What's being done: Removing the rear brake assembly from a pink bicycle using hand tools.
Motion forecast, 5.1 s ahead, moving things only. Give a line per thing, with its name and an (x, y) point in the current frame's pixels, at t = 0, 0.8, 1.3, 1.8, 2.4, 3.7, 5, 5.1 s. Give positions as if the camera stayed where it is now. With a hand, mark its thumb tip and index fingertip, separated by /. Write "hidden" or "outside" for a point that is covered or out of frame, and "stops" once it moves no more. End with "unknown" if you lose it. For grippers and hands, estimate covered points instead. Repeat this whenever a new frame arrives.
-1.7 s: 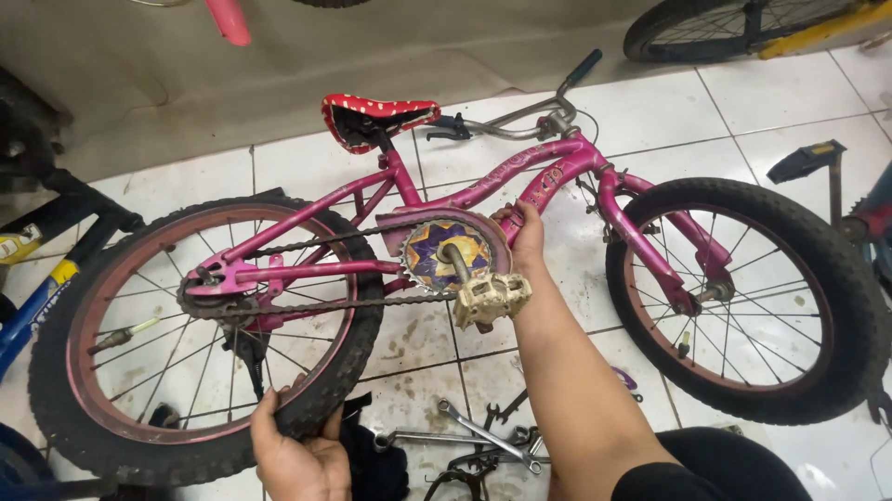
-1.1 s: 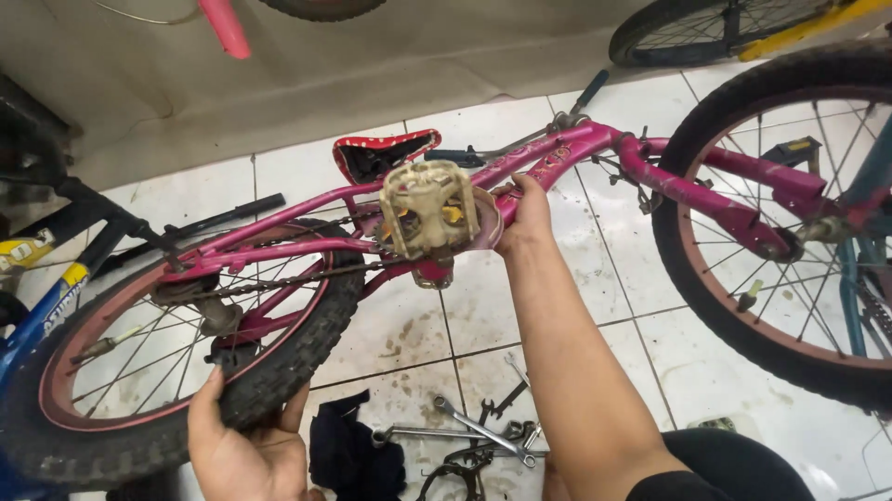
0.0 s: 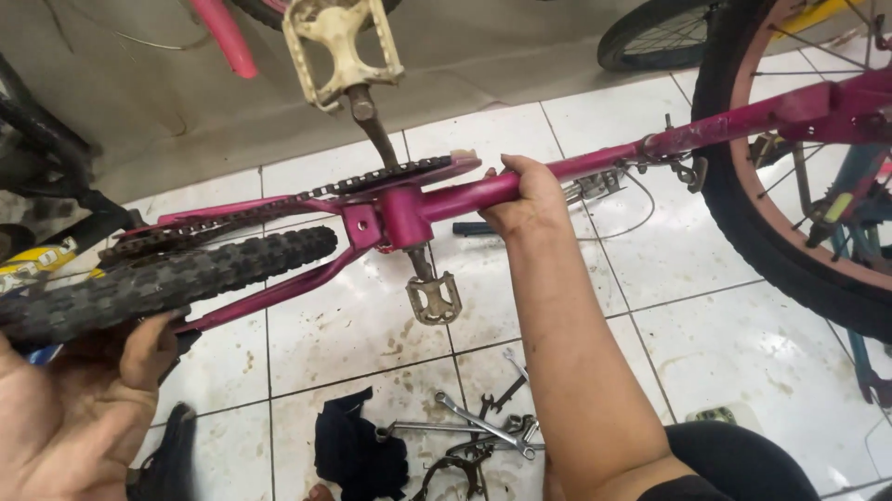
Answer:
pink child's bicycle: (411, 213) (378, 166) (388, 162) (383, 174) (403, 193) (385, 183) (385, 194) (391, 196)
left hand: (16, 289)/(132, 314) (93, 215)/(114, 211) (337, 259)/(277, 237) (328, 240)/(302, 264) (334, 255)/(298, 283) (325, 264)/(292, 294) (325, 268)/(302, 298) (331, 270)/(303, 298)
right hand: (512, 162)/(511, 166) (510, 118)/(496, 125) (503, 105)/(504, 127) (536, 101)/(512, 125) (554, 138)/(545, 157) (534, 122)/(530, 138) (549, 139)/(542, 154) (564, 138)/(547, 157)

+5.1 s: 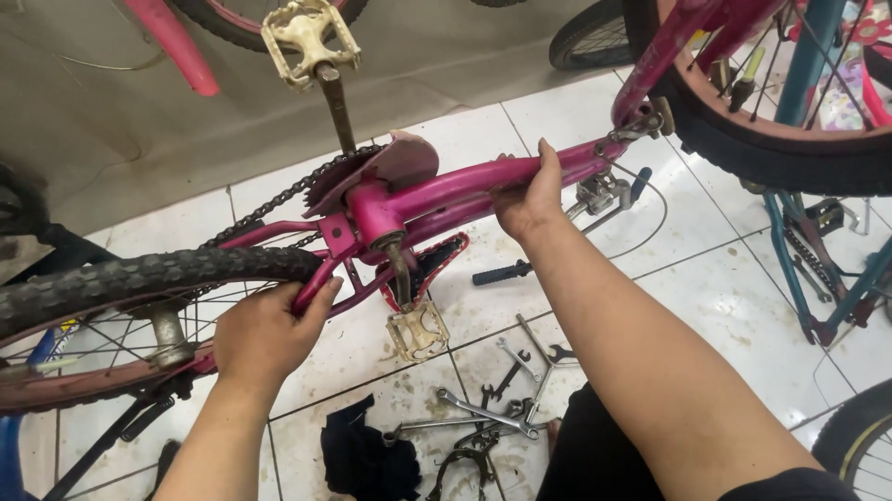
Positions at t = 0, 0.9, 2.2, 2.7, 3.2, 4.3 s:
pink child's bicycle: (381, 212) (410, 221) (414, 234) (424, 244) (423, 240) (424, 256)
left hand: (329, 293)/(301, 324) (356, 279)/(322, 309) (351, 281)/(325, 320) (362, 284)/(333, 310) (358, 289)/(332, 314) (359, 288)/(331, 303)
right hand: (542, 142)/(524, 160) (472, 303)/(462, 285) (486, 286)/(485, 289) (486, 286)/(484, 289) (492, 292)/(489, 291) (570, 224)/(563, 237)

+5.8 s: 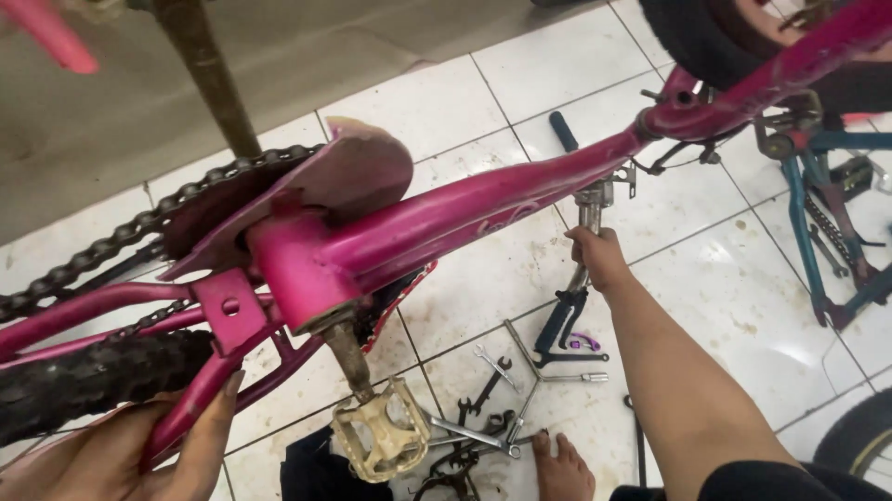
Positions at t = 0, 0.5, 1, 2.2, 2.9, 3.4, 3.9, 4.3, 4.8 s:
pink child's bicycle: (328, 264) (334, 264) (284, 268) (278, 270) (314, 273) (349, 253) (322, 249) (290, 249) (288, 268)
left hand: (184, 412)/(205, 383) (204, 405)/(212, 363) (538, 446)/(563, 436) (535, 467)/(567, 442) (593, 480)/(578, 461) (291, 364)/(257, 417) (268, 375)/(238, 431) (230, 383)/(208, 411) (229, 387)/(208, 411)
right hand: (582, 230)/(589, 233) (589, 232)/(593, 236) (592, 238)/(597, 240) (611, 221)/(611, 235) (621, 224)/(620, 233) (624, 231)/(639, 231) (615, 292)/(662, 277) (595, 318)/(613, 315) (635, 314)/(650, 307)

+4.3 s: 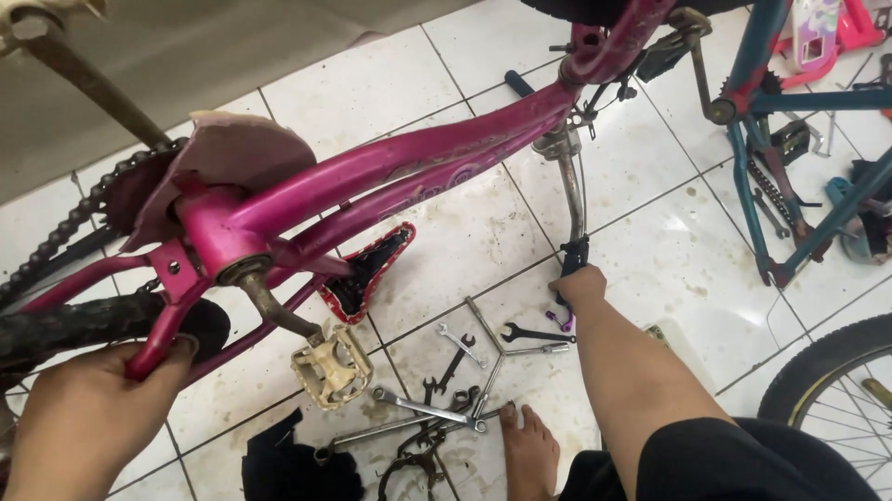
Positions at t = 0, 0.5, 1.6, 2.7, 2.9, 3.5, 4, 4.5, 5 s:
pink child's bicycle: (244, 230) (244, 247) (252, 233) (247, 240) (232, 243) (220, 248) (209, 252) (258, 210) (256, 212)
small purple brake part: (563, 320) (563, 320) (585, 347) (472, 281) (428, 303) (381, 367) stops
left hand: (183, 357)/(164, 387) (184, 363)/(165, 389) (189, 356)/(179, 381) (191, 357)/(181, 377) (180, 354)/(175, 366) (190, 350)/(190, 353) (213, 347)/(209, 342) (194, 312)/(207, 329) (203, 318)/(205, 323)
right hand: (555, 287)/(572, 284) (592, 281)/(606, 274) (562, 321)/(575, 318) (487, 264)/(486, 259) (447, 289)/(439, 284) (401, 326)/(400, 315) (335, 196)/(363, 208) (339, 112)/(379, 141) (339, 118)/(371, 144)

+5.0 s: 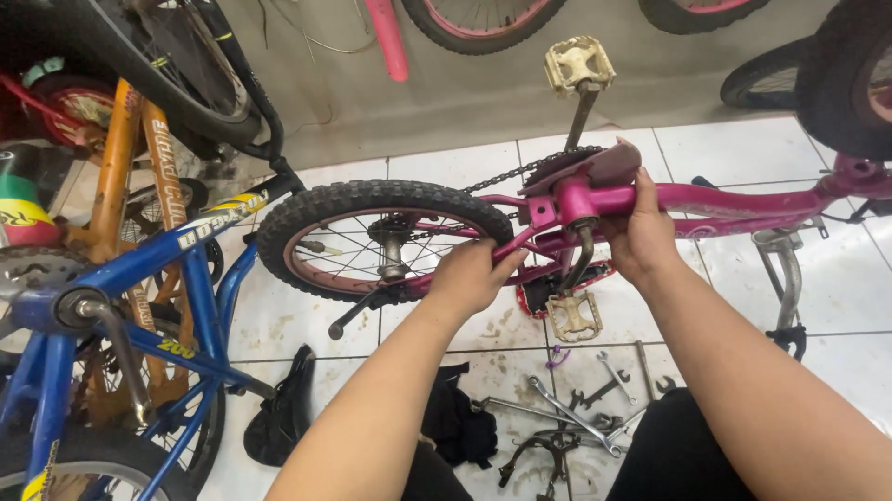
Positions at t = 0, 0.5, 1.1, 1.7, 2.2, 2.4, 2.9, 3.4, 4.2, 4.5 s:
small silver open-end wrench: (616, 377) (616, 377) (616, 377) (616, 377) (616, 377) (616, 377) (616, 377) (616, 377) (618, 370) (591, 368)
left hand: (520, 252)/(497, 262) (472, 316)/(466, 271) (389, 350)/(372, 325) (402, 354)/(385, 346) (401, 351)/(380, 343) (387, 354)/(370, 349) (388, 348)/(376, 346) (399, 355)/(380, 348) (396, 343)/(371, 340) (399, 342)/(372, 339)
right hand: (644, 157)/(634, 184) (577, 238)/(590, 238) (509, 416)/(508, 402) (551, 424)/(546, 407) (550, 419)/(551, 408) (579, 396)/(577, 387) (591, 415)/(601, 405) (595, 401)/(589, 383) (616, 392)/(619, 378) (596, 385)/(595, 372)

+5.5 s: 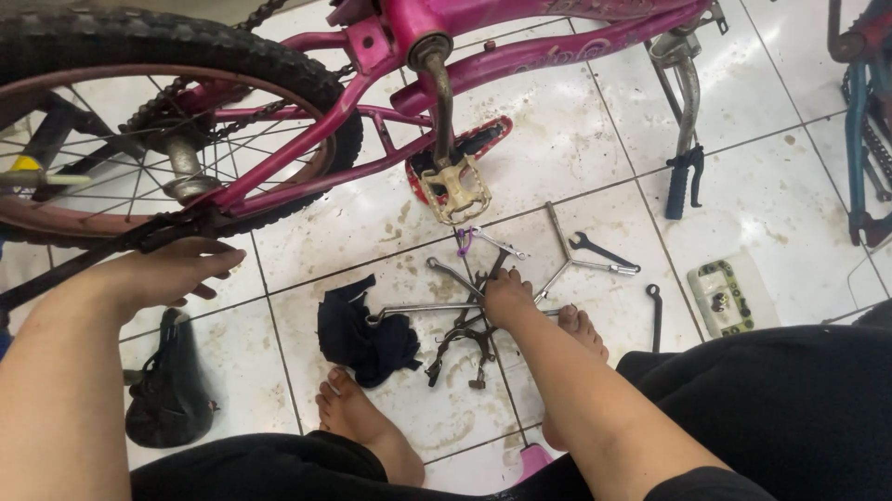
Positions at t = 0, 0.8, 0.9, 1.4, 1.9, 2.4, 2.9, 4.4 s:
silver offset ring wrench: (467, 284) (379, 274) (365, 255) (310, 233) (302, 229) (317, 243) (311, 239) (306, 239)
left hand: (238, 255)/(230, 261) (208, 259)/(196, 233) (202, 262)/(191, 232) (167, 269)/(156, 236) (141, 324)/(134, 293) (238, 289)/(230, 248) (237, 279)/(236, 253) (251, 302)/(250, 277)
right hand: (487, 302)/(493, 294) (400, 265)/(407, 265) (391, 243)/(397, 243) (347, 224)/(339, 221) (329, 230)/(335, 225) (341, 244)/(349, 242) (336, 239)/(343, 241) (314, 243)/(337, 268)

